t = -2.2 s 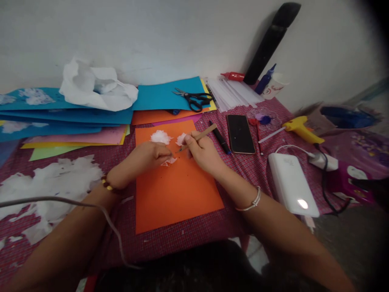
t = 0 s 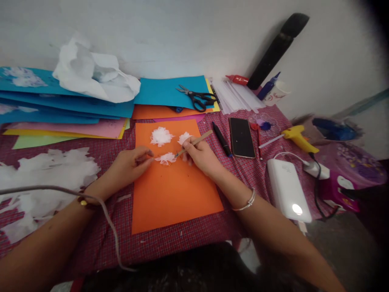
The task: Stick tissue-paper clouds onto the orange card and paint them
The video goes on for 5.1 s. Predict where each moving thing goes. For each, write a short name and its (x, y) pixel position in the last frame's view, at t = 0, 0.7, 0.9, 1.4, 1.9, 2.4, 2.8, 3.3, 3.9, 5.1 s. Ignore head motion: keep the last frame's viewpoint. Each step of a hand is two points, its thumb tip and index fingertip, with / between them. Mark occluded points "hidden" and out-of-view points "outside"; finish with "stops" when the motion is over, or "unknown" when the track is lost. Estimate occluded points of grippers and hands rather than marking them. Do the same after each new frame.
wooden-handled paintbrush: (194, 144) (199, 140) (194, 144) (191, 144) (191, 151) (189, 150) (191, 149) (189, 150) (188, 147) (188, 154)
small white tissue piece: (154, 158) (139, 148) (140, 149) (150, 157) (147, 152) (147, 153) (147, 152) (146, 152) (152, 155) (168, 160)
left hand: (152, 159)/(151, 159) (139, 154)/(140, 144) (141, 151)/(138, 150) (149, 154)/(146, 153) (147, 151)/(143, 154) (149, 153)/(144, 154) (148, 152)/(142, 148) (146, 150)/(145, 144) (153, 155)/(146, 155) (163, 156)/(164, 154)
right hand: (183, 143)/(185, 150) (186, 138)/(188, 148) (181, 144)/(185, 153) (180, 142)/(183, 149) (175, 151)/(178, 160) (175, 151)/(179, 160) (177, 148)/(179, 157) (174, 151)/(177, 160) (176, 146)/(178, 154) (174, 155)/(176, 161)

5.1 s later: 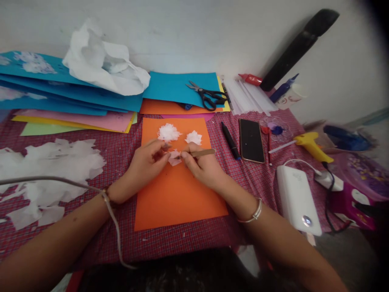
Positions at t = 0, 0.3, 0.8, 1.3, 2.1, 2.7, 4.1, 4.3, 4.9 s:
wooden-handled paintbrush: (196, 154) (193, 158) (196, 152) (201, 148) (203, 145) (191, 158) (205, 143) stops
small white tissue piece: hidden hidden hidden hidden hidden hidden (81, 156) (72, 150) (163, 162)
left hand: (170, 154)/(171, 152) (164, 154)/(167, 154) (171, 162)/(170, 164) (171, 153)/(169, 159) (161, 157)/(159, 160) (163, 148)/(165, 152) (82, 162)/(85, 165) (70, 158)/(68, 161) (164, 158)/(160, 163)
right hand: (182, 154)/(183, 161) (180, 157)/(180, 162) (183, 152)/(185, 159) (187, 147)/(189, 157) (191, 142)/(191, 153) (178, 155)/(177, 160) (194, 139)/(194, 145) stops

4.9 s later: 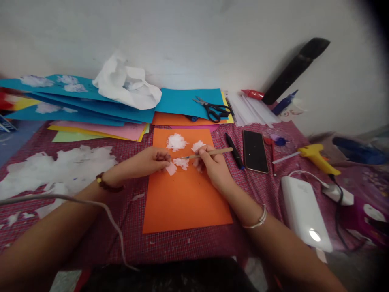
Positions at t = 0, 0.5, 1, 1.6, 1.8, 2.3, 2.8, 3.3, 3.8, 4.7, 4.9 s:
wooden-handled paintbrush: (208, 153) (201, 163) (197, 168) (201, 168) (203, 165) (205, 162) (204, 158) (206, 162) (202, 160) (203, 165) (200, 165)
small white tissue piece: (171, 169) (177, 166) (178, 164) hidden hidden hidden hidden hidden hidden hidden hidden
small white tissue piece: hidden hidden hidden hidden hidden (98, 150) (158, 175) (166, 166) stops
left hand: (172, 165)/(168, 169) (177, 161)/(174, 165) (173, 153)/(173, 151) (81, 145)/(80, 146) (88, 159)/(93, 153) (98, 144)/(94, 152) (157, 176)/(161, 170) (162, 162)/(164, 164) stops
right hand: (199, 149)/(198, 156) (189, 161)/(187, 168) (186, 165)/(183, 168) (186, 166)/(185, 171) (188, 163)/(188, 171) (190, 160)/(191, 170) (191, 156)/(191, 164) (192, 161)/(192, 167) (188, 159)/(189, 167) (188, 164)/(188, 170) (187, 164)/(187, 170)

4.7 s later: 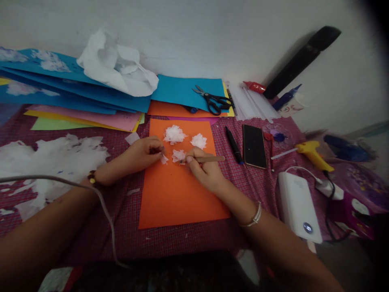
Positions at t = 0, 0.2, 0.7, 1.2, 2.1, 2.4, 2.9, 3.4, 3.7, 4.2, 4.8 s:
wooden-handled paintbrush: (203, 160) (200, 160) (199, 162) (197, 160) (203, 161) (196, 163) (187, 165) (203, 155) (208, 149) (203, 151) (200, 151)
small white tissue piece: (164, 159) (164, 159) (164, 159) (164, 159) (177, 161) (175, 160) (178, 157) hidden hidden hidden hidden
small white tissue square: (132, 139) (132, 139) (132, 139) (132, 139) (132, 139) (132, 139) (132, 139) (132, 139) (134, 137) (162, 156) (168, 165)
left hand: (159, 154)/(162, 157) (159, 154)/(162, 157) (160, 154)/(162, 157) (160, 154)/(162, 157) (175, 157)/(174, 159) (176, 157)/(174, 159) (168, 154)/(171, 155) (131, 130)/(130, 136) (137, 135)/(130, 140) (161, 154)/(155, 158) (167, 162)/(163, 168)
right hand: (187, 158)/(186, 164) (186, 158)/(185, 164) (187, 158)/(184, 164) (184, 158)/(182, 164) (188, 157)/(187, 164) (183, 161)/(181, 166) (180, 171)/(177, 174) (189, 154)/(189, 163) (196, 144)/(196, 155) (189, 147)/(191, 159) (188, 147)/(189, 156)

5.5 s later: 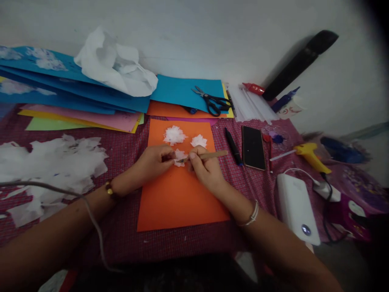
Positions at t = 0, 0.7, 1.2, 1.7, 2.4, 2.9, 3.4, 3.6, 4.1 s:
wooden-handled paintbrush: (205, 156) (197, 164) (215, 148) (209, 149) (198, 163) (197, 164) (215, 157) (216, 149) (215, 147)
left hand: (173, 160)/(172, 164) (178, 159)/(175, 163) (129, 131)/(127, 133) (132, 141)/(132, 142) (147, 149)/(147, 151) (175, 163)/(171, 168) (178, 160)/(175, 165) (178, 158)/(175, 165) (89, 139)/(90, 139)
right hand: (190, 153)/(191, 164) (184, 160)/(184, 168) (203, 142)/(202, 153) (201, 141)/(200, 153) (184, 161)/(185, 168) (184, 161)/(183, 167) (198, 151)/(197, 162) (204, 143)/(202, 155) (203, 140)/(201, 151)

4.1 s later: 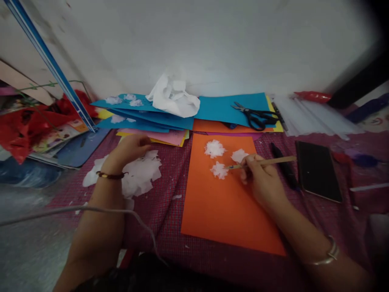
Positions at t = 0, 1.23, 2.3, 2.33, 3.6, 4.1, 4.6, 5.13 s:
wooden-handled paintbrush: (261, 163) (258, 165) (248, 168) (249, 169) (256, 167) (250, 167) stops
small white tissue piece: hidden (193, 160) (212, 178) (212, 178) (218, 173) hidden hidden hidden
left hand: (151, 149)/(151, 148) (193, 158)/(191, 160) (208, 175)/(206, 179) (208, 175)/(206, 179) (205, 163)/(203, 166) (154, 155)/(158, 155) (157, 156)/(151, 157) (207, 174)/(202, 177)
right hand: (247, 155)/(244, 166) (243, 158)/(242, 169) (235, 161)/(234, 172) (235, 161)/(234, 172) (238, 162)/(236, 173) (233, 162)/(234, 174) stops

